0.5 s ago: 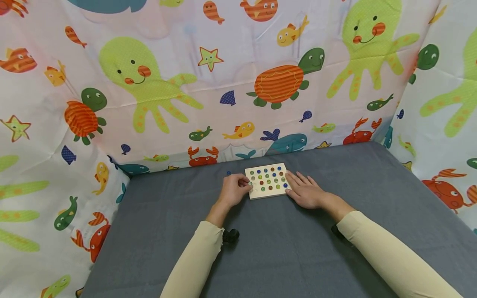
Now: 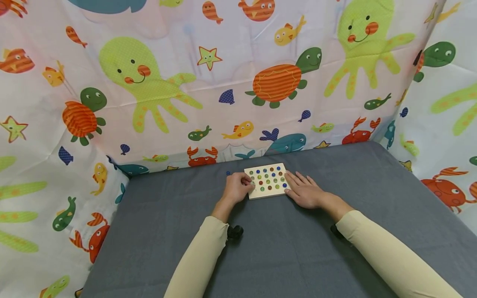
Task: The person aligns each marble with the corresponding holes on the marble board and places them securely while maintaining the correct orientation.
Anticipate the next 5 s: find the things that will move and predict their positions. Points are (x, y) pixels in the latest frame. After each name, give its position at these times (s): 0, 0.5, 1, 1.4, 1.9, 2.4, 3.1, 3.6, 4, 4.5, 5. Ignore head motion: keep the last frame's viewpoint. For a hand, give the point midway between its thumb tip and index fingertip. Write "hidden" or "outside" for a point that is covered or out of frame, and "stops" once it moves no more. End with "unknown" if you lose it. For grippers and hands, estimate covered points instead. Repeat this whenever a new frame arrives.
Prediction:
left hand: (255, 183) (255, 183) (255, 183) (255, 183) (248, 183) (236, 180) (231, 175) stops

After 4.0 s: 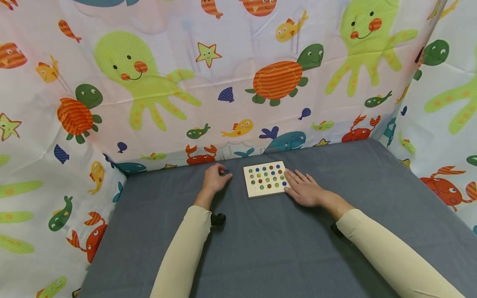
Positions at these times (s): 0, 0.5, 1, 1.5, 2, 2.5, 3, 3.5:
blue glass marble: (227, 171) (227, 172) (226, 173) (228, 177) (232, 178) (240, 182) (247, 184) (251, 187)
left hand: (230, 171) (230, 171) (231, 173) (234, 177) (236, 178) (243, 181) (249, 185) (254, 186)

